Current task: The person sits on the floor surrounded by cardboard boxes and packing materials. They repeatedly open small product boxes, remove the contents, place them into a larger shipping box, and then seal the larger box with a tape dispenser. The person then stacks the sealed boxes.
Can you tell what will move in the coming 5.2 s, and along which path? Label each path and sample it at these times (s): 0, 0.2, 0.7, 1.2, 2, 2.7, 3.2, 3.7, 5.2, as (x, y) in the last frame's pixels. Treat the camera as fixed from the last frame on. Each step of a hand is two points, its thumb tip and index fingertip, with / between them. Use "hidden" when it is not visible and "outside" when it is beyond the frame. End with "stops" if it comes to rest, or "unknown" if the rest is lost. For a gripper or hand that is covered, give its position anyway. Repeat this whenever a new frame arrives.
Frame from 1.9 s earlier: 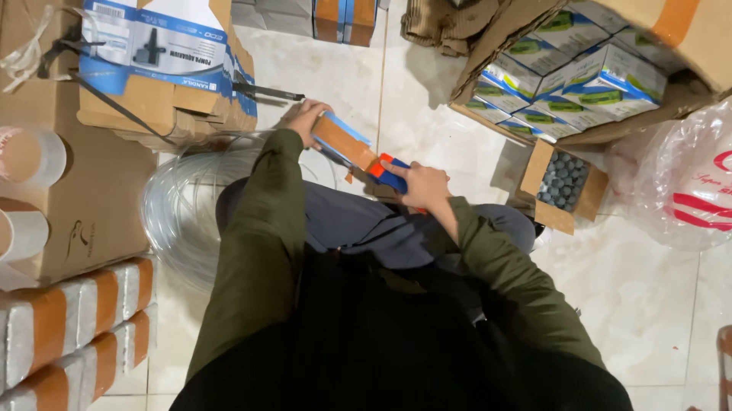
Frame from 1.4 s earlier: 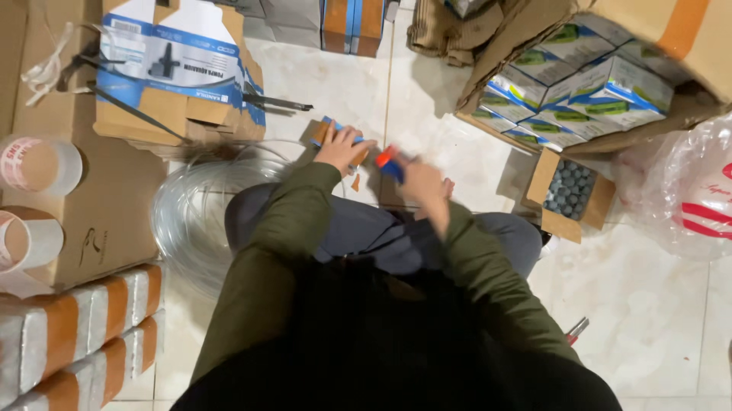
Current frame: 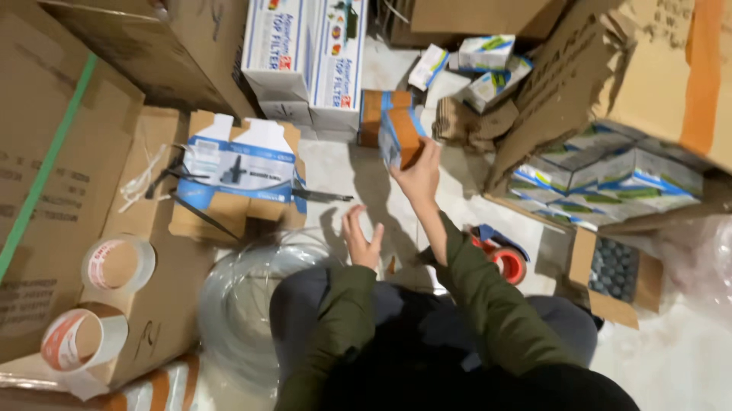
blue cardboard pump box: (401, 137) (385, 106) (380, 100) (380, 118) stops
blue cardboard pump box: (238, 171) (238, 171) (238, 171) (244, 173) (441, 264) (499, 329) (485, 332) (449, 346) (444, 235)
short clear plastic tube: hidden hidden hidden (347, 269) (347, 269) hidden hidden hidden (352, 243)
left hand: (381, 224)/(365, 208) (380, 221)/(367, 206) (382, 223)/(379, 217) (295, 203)/(284, 172) (383, 254)/(384, 227) (484, 342)/(480, 303) (475, 334)/(477, 312) (454, 347)/(483, 349) (336, 241)/(328, 224)
right hand: (391, 168)/(421, 138) (367, 136)/(399, 110) (384, 141)/(384, 101) (403, 282)/(396, 259) (484, 269)/(509, 228) (529, 343)/(528, 318) (492, 338)/(501, 325) (452, 347)/(461, 318) (437, 263)/(436, 261)

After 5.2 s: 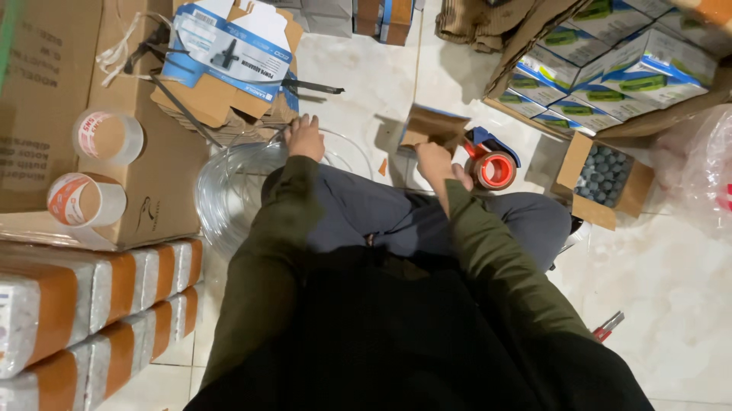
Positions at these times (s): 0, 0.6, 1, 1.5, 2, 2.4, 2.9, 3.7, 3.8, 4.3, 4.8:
short clear plastic tube: (341, 142) (353, 150) (372, 126) (388, 173) (442, 184) (469, 198) (398, 178) (402, 180) (399, 171) (419, 133) (418, 140)
gray round air stone: hidden hidden hidden hidden hidden hidden hidden (613, 170) (592, 157) hidden hidden
left hand: (322, 135)/(315, 118) (336, 139)/(335, 144) (338, 144)/(345, 148) (378, 166)/(376, 159) (445, 198)/(442, 181) (500, 217)/(496, 173) (405, 159)/(396, 154) (408, 154)/(406, 155) (405, 147)/(413, 157) (421, 120)/(428, 126) (427, 138)/(429, 130)
right hand: (424, 159)/(423, 158) (368, 161)/(368, 154) (427, 155)/(418, 135) (431, 184)/(409, 186) (458, 204)/(441, 192) (496, 178)/(469, 184) (558, 170)/(558, 166) (602, 164)/(618, 165) (581, 158)/(600, 151) (428, 153)/(429, 146) (420, 151)/(417, 155)

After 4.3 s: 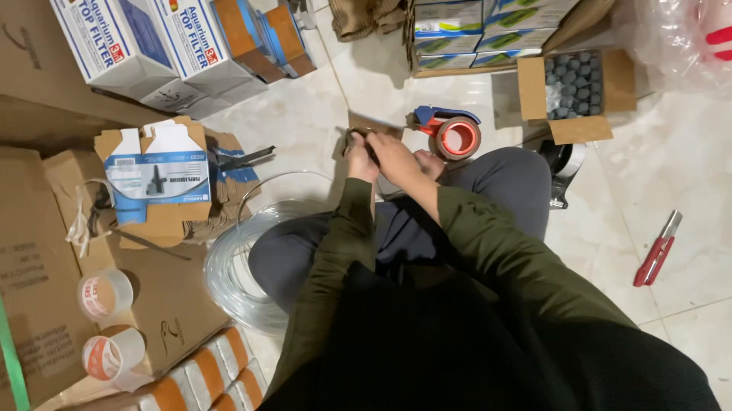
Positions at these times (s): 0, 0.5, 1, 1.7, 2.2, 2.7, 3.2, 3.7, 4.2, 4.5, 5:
blue cardboard pump box: (373, 139) (380, 136) (371, 144) (373, 139) (382, 146) (380, 140) (384, 146) (387, 148) (390, 149) (388, 148) (383, 151)
short clear plastic tube: (361, 142) (368, 145) (363, 156) hidden hidden hidden hidden hidden hidden hidden (389, 157)
left hand: (356, 131)/(368, 131) (362, 149)/(360, 140) (356, 163)/(344, 147) (360, 163)/(347, 145) (368, 164)/(356, 145) (365, 162)/(355, 144) (366, 162)/(355, 143) (371, 163)/(359, 141) (375, 167)/(361, 147) (376, 166)/(356, 145) (360, 181)/(334, 169)
right hand: (371, 160)/(368, 154) (380, 151)/(380, 156) (374, 156)/(372, 156) (376, 138)/(370, 134) (375, 163)/(356, 148) (381, 142)/(373, 136) (387, 152)/(386, 155) (392, 154)/(395, 160) (385, 160)/(394, 147) (381, 156)/(391, 156) outside

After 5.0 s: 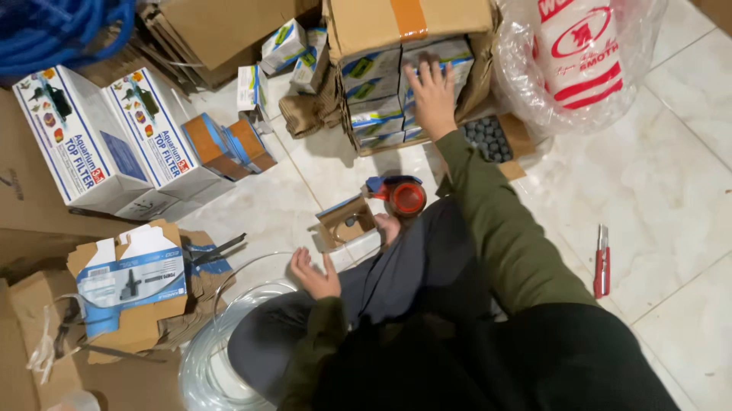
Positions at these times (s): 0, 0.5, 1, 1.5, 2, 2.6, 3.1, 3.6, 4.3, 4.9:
white, blue and green product box: (435, 63) (413, 116) (366, 266) (334, 282) (335, 293) (332, 297) (329, 294) (311, 278) (328, 283) (361, 273)
green aquarium air pump: hidden hidden hidden hidden hidden hidden (304, 314) (316, 304) (331, 291) hidden
left hand: (324, 253)/(299, 247) (333, 263)/(312, 254) (373, 277)/(349, 240) (337, 292)/(329, 262) (346, 309)/(329, 278) (338, 315)/(335, 291) (338, 342)/(282, 281) (318, 303)/(281, 271) (342, 312)/(310, 265) (300, 308)/(286, 262)
right hand: (416, 96)/(407, 64) (412, 145)/(426, 95) (385, 313)/(365, 247) (328, 297)/(326, 270) (347, 312)/(350, 285) (354, 319)/(376, 297) (368, 286)/(357, 264) (319, 314)/(308, 289) (324, 308)/(312, 285) (388, 241)/(373, 248)

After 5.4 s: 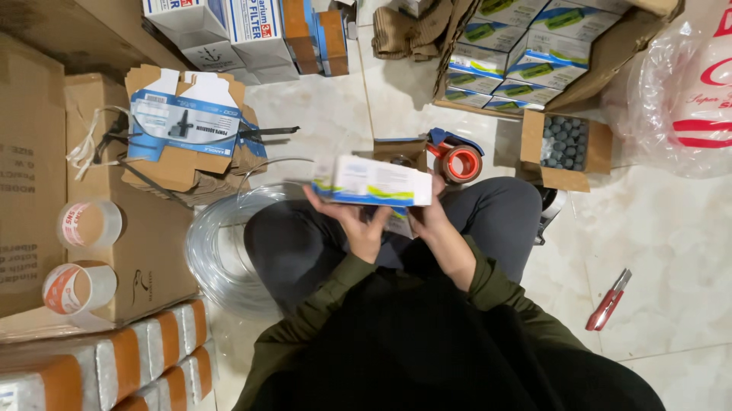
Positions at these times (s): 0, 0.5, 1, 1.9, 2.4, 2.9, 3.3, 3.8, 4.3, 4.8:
blue cardboard pump box: (399, 153) (399, 153) (399, 153) (399, 153) (393, 169) (395, 160) (403, 166) (401, 169) (385, 173) (379, 170)
white, blue and green product box: (377, 183) (335, 174) (331, 192) outside outside outside outside outside hidden hidden
green aquarium air pump: hidden (394, 189) (437, 176) (447, 211) (387, 157) (384, 171) (389, 172) (396, 179) hidden hidden
left hand: (398, 201)/(311, 187) (326, 173)/(330, 164) (294, 170)/(318, 159) (343, 37)/(373, 22) (377, 165)/(368, 151) (368, 159)/(361, 155) (383, 163)/(378, 156) (376, 169)/(373, 156) (366, 171)/(361, 165) (364, 173)/(358, 158)
right hand: (422, 171)/(400, 171) (411, 185)/(408, 175) (467, 187)/(421, 181) (459, 226)/(444, 195) (391, 178)/(385, 132) (384, 188)/(391, 165) (398, 176)/(395, 163) (426, 175)/(439, 161) (396, 189)/(391, 168) (381, 193)/(369, 174)

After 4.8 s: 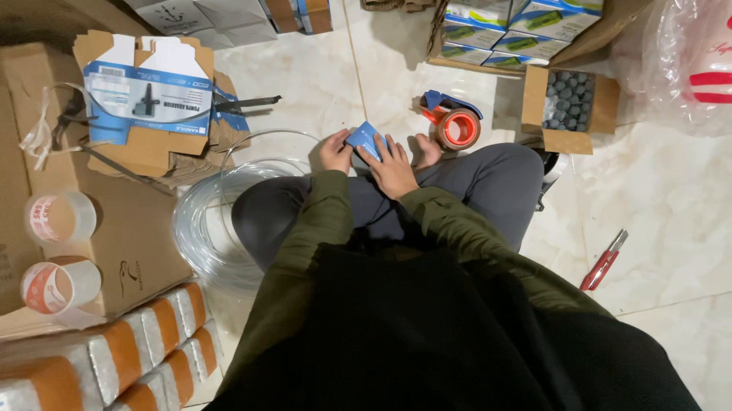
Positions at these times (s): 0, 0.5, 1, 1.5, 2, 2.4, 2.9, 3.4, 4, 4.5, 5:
blue and orange tape dispenser: (453, 122) (453, 122) (443, 124) (388, 106) (392, 134) (376, 118) (382, 125) (373, 126) (372, 121) (372, 110) (373, 118)
blue cardboard pump box: (366, 144) (368, 135) (364, 130) (361, 127) (356, 122) (359, 133) (349, 126) (332, 126) (332, 117) (346, 113) (335, 115)
left hand: (352, 145)/(344, 128) (355, 139)/(355, 129) (350, 132)/(341, 122) (350, 131)/(339, 120) (397, 165)/(396, 113) (369, 158)/(376, 112) (361, 159)/(371, 119) (311, 138)/(319, 109) (321, 142)/(324, 98) (345, 144)/(351, 102) (316, 130)/(316, 86)
right hand: (370, 168)/(356, 148) (382, 163)/(357, 137) (453, 126)/(446, 100) (398, 133)/(391, 103) (411, 156)/(392, 133) (390, 149)/(375, 115) (396, 154)/(379, 123) (384, 155)/(366, 126) (384, 151)/(368, 119) (381, 142)/(367, 108) (386, 148)/(369, 121)

